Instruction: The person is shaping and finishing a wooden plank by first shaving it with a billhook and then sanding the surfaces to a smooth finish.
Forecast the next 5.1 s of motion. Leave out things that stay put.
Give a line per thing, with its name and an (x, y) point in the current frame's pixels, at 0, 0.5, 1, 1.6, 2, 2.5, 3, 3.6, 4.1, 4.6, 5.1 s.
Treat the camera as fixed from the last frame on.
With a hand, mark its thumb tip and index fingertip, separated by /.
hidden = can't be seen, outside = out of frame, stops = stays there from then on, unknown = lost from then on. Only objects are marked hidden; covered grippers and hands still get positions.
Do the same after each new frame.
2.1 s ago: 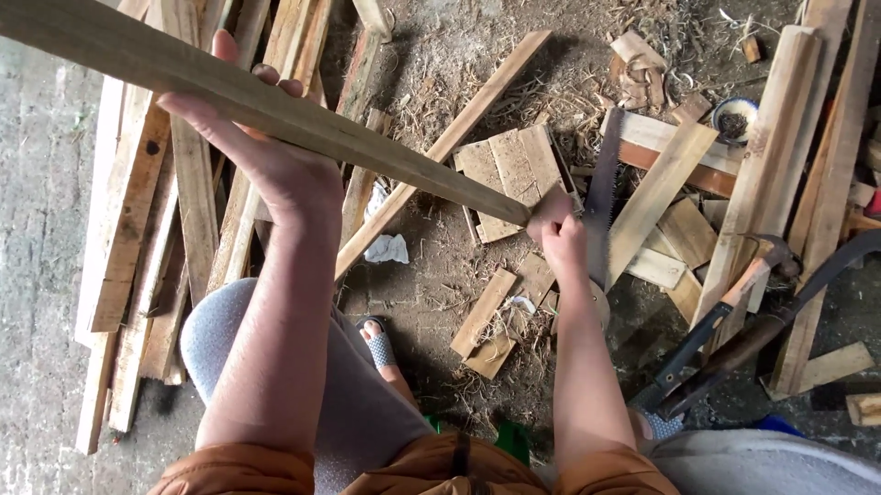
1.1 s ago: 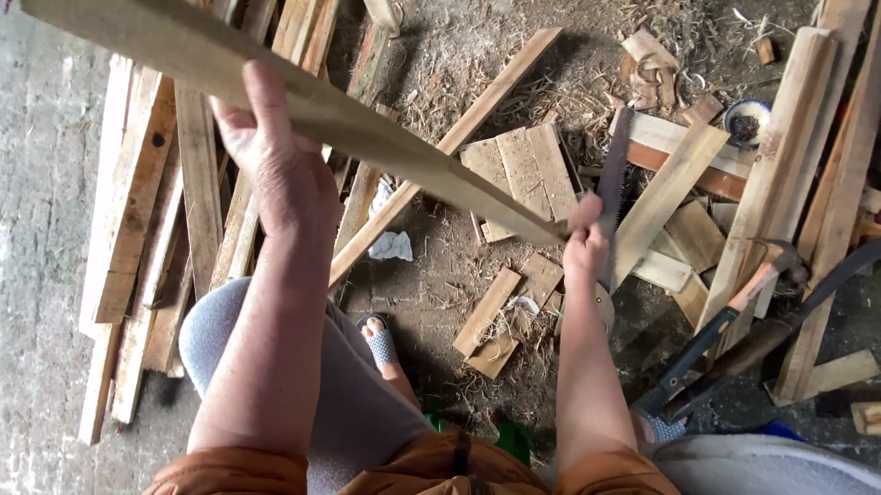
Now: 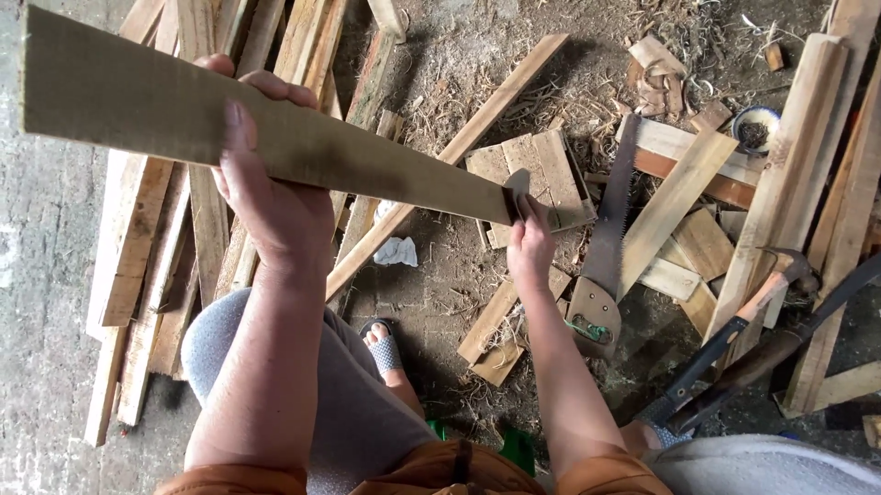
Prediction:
reddish-brown sandpaper piece: (516, 190) (546, 216) (461, 188) (541, 219) (445, 186) (448, 187) (503, 203) (528, 205) (545, 211) (532, 203) (466, 168)
left hand: (248, 117)/(226, 63) (247, 125)/(221, 73) (222, 105)/(191, 63) (221, 103)/(190, 62) (226, 102)/(189, 59) (229, 98)/(190, 57) (234, 95)/(198, 54) (233, 96)/(199, 54) (229, 99)/(187, 59) (230, 100)/(193, 55) (238, 103)/(201, 54)
right hand: (514, 219)/(515, 193) (540, 223)/(536, 202) (473, 218)/(460, 193) (537, 245)/(540, 222) (454, 216)/(445, 190) (463, 215)/(455, 192) (501, 228)/(498, 224) (522, 223)/(520, 204) (542, 241)/(543, 215) (519, 231)/(529, 220) (473, 194)/(470, 161)

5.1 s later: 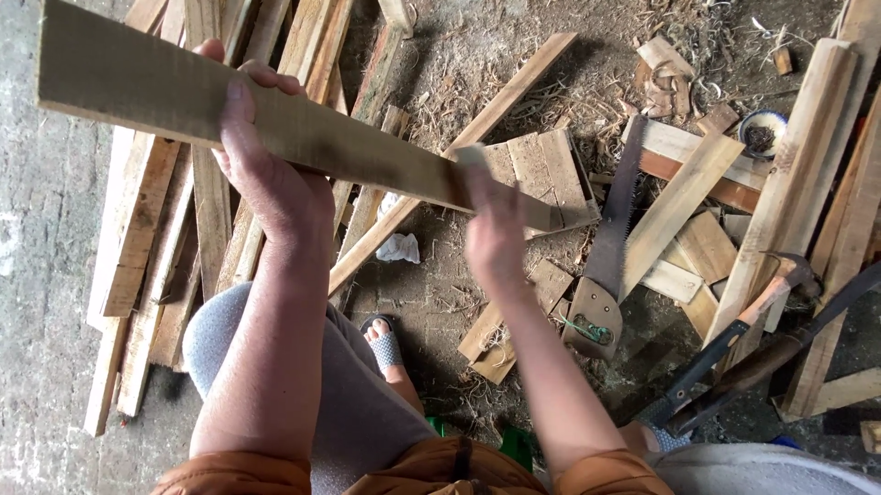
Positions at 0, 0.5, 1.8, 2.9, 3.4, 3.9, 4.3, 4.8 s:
long smooth wooden plank: (306, 131) (304, 131) (303, 130) (313, 143) (315, 146) (316, 145) (311, 147) (296, 150)
reddish-brown sandpaper piece: (472, 165) (524, 197) (469, 178) (511, 170) (529, 172) (540, 181) (554, 214) (518, 224)
left hand: (249, 94)/(212, 45) (253, 92)/(214, 48) (254, 90)/(215, 44) (278, 125)/(259, 58) (280, 126)/(260, 60) (282, 121)/(257, 56) (264, 116)/(235, 54) (245, 109)/(210, 64)
right hand: (479, 191)/(477, 158) (522, 217)/(518, 180) (487, 218)/(474, 186) (512, 199)/(511, 164) (523, 198)/(520, 168) (537, 187)/(530, 188) (550, 230)/(547, 203) (524, 249)/(517, 224)

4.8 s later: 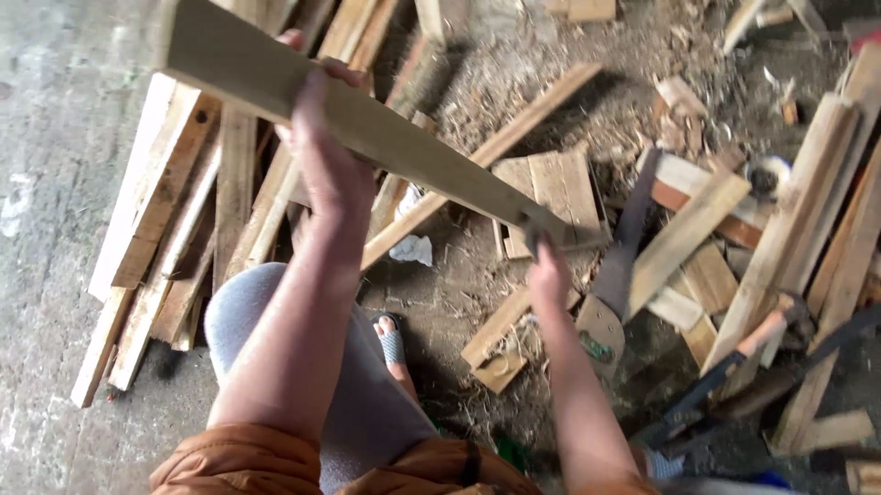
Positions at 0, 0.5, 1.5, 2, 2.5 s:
long smooth wooden plank: (365, 127) (196, 123) (381, 222) (400, 246) (400, 246)
reddish-brown sandpaper piece: (537, 231) (496, 308) (510, 293) stops
left hand: (332, 80)/(303, 34) (2, 127)/(29, 86) (235, 252)/(252, 241) (103, 181)/(116, 118) (448, 205)/(450, 190)
right hand: (541, 256)/(538, 230) (511, 306)/(511, 309) (587, 329)/(585, 325) (607, 350)/(611, 353) (600, 347)/(606, 345)

